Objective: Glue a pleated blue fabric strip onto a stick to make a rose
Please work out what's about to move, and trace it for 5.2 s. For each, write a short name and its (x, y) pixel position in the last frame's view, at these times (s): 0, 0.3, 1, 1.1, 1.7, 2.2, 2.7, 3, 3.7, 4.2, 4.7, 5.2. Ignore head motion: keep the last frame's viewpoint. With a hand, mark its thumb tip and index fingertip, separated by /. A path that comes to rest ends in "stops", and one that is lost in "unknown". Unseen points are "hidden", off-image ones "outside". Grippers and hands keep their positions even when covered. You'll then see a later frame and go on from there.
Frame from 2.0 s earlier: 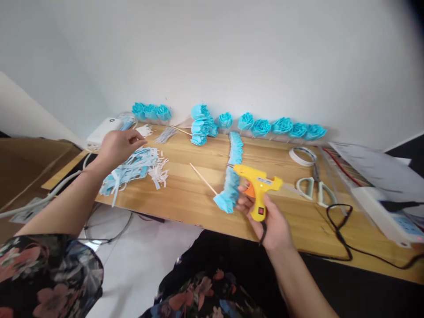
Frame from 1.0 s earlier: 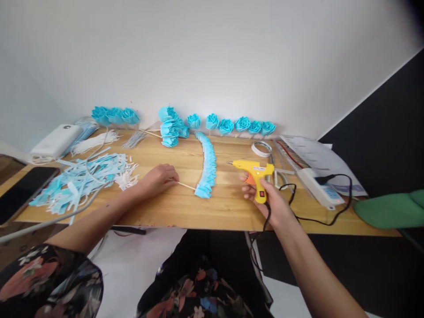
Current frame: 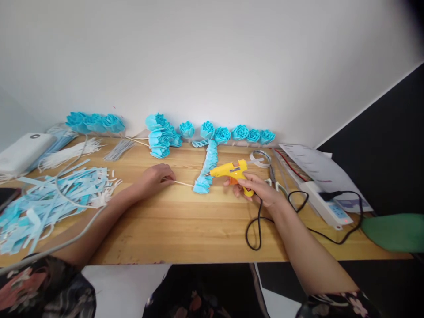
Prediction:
yellow hot glue gun: (233, 171) (232, 176) (227, 184) (226, 185) (224, 189) (230, 181) (227, 186) (228, 186) (228, 183) (226, 189) stops
wooden stick: (183, 184) (180, 189) (180, 191) stops
pleated blue fabric strip: (210, 163) (209, 167) (209, 171) stops
left hand: (175, 179)/(173, 181) (172, 183)/(171, 188) (173, 186)/(172, 189) (173, 186)/(173, 188) (174, 186)/(178, 191) stops
right hand: (237, 180)/(229, 184) (237, 185)/(229, 191) (232, 195)/(223, 198) (232, 197)/(222, 197) (227, 204)/(218, 199) (233, 194)/(224, 193) (231, 197)/(225, 195) (231, 198)/(227, 198) (233, 196)/(224, 194) (230, 204)/(221, 199) (226, 198)/(225, 197) (227, 197)/(226, 195)

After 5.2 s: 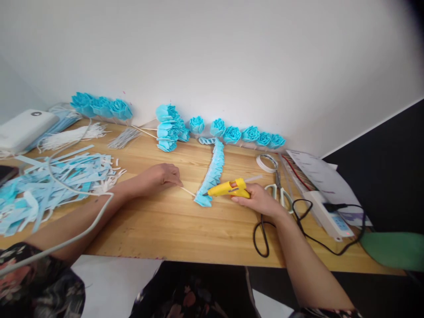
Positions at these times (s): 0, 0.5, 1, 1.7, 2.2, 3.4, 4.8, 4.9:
yellow hot glue gun: (232, 187) (232, 187) (231, 188) (237, 183) (235, 185) (242, 178) (238, 181) (241, 179)
right hand: (233, 198)/(231, 196) (230, 198)/(229, 195) (230, 198)/(230, 195) (233, 193)/(234, 190) (232, 194)/(232, 192) (239, 188)/(242, 190) (236, 190)/(236, 186) (238, 189)/(240, 188)

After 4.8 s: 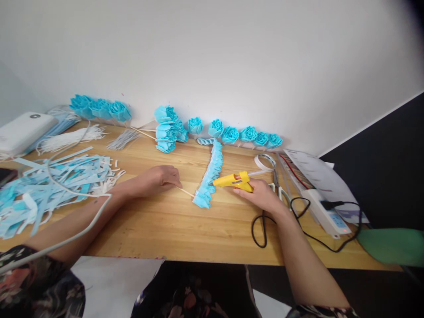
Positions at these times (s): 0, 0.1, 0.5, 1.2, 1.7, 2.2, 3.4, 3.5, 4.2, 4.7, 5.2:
right hand: (234, 189)/(235, 186) (237, 188)/(238, 187) (235, 189)/(238, 189) (236, 187)/(239, 187) (232, 190)/(233, 186) (233, 194)/(232, 192) (240, 188)/(245, 198) (243, 187)/(247, 199) (234, 196)/(235, 193) (236, 191)/(240, 193) (234, 191)/(234, 190)

